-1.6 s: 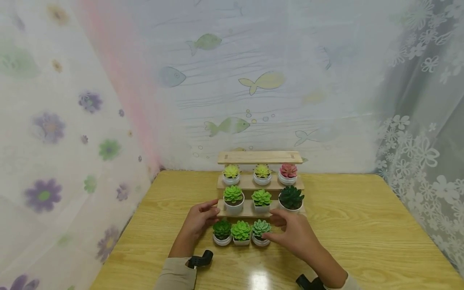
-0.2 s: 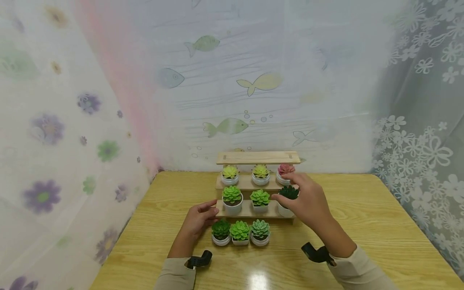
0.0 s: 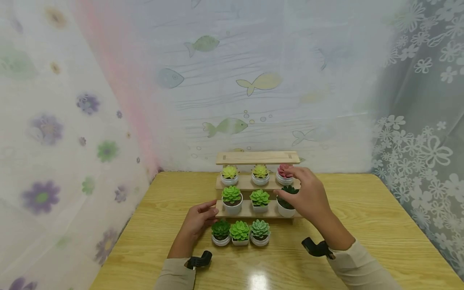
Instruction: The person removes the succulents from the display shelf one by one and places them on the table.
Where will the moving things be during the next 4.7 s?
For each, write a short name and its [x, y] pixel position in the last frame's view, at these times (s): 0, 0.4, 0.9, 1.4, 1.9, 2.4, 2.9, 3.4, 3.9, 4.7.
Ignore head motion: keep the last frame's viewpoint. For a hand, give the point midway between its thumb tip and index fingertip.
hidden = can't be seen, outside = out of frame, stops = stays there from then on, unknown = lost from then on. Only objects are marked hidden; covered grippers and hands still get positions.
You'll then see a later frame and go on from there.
pink succulent in white pot: [285, 173] [285, 173] [285, 173] [285, 173] [286, 173] [286, 172] [287, 170] [286, 171] [286, 179] [286, 198]
right hand: [278, 180] [281, 174] [283, 172] [281, 173] [281, 173] [280, 172] [282, 171] [280, 172] [281, 179] [280, 197]

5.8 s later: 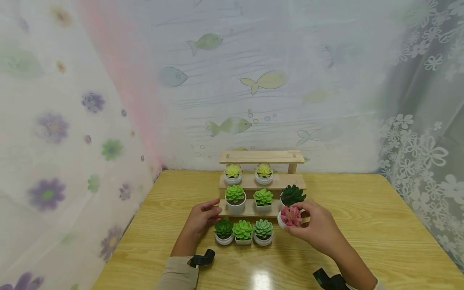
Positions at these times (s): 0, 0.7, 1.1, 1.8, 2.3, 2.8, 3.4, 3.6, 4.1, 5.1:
pink succulent in white pot: [290, 218] [287, 229] [285, 231] stops
right hand: [284, 218] [281, 231] [281, 235] [280, 237] [280, 236] [282, 234] [285, 229] [284, 229] [287, 217] [287, 207]

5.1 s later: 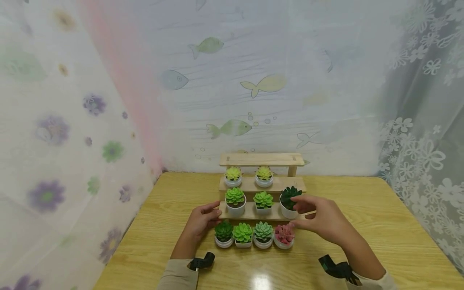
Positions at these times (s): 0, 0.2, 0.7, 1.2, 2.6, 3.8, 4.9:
red-tipped yellow succulent in white pot: [264, 176] [264, 176] [264, 176] [264, 176] [264, 176] [266, 175] [277, 182]
right hand: [287, 210] [286, 201] [279, 180] [270, 175] [262, 177] [264, 174] [275, 181]

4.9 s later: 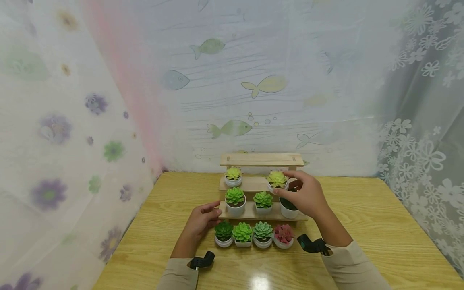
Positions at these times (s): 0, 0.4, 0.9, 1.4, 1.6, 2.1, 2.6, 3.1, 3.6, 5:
red-tipped yellow succulent in white pot: [277, 182] [283, 190] [292, 199] [300, 210] [304, 214] [305, 224] [307, 231] [305, 235] stops
right hand: [275, 181] [281, 189] [291, 197] [299, 207] [303, 211] [304, 223] [307, 230] [304, 234] [304, 233] [306, 218]

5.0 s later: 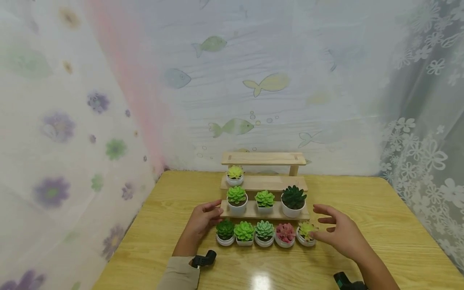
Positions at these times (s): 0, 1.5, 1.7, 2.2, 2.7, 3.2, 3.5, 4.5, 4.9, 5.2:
right hand: [308, 217] [269, 189] [264, 187] [253, 180] [245, 176] [237, 176] [234, 176] [233, 176] [235, 175] [239, 173]

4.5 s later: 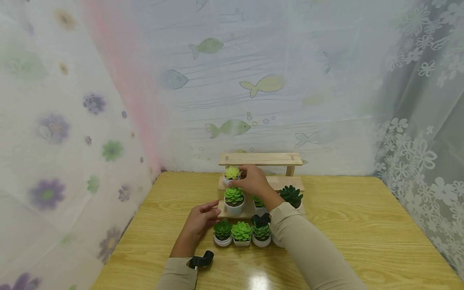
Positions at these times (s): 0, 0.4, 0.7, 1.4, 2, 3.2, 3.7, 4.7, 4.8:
yellow-green succulent in white pot: [232, 176] [234, 175] [237, 174] [241, 189] [239, 211] [229, 257] [231, 258] [231, 252] [231, 251]
right hand: [231, 177] [233, 176] [236, 173] [240, 189] [238, 211] [228, 258] [229, 261] [229, 256] [229, 256]

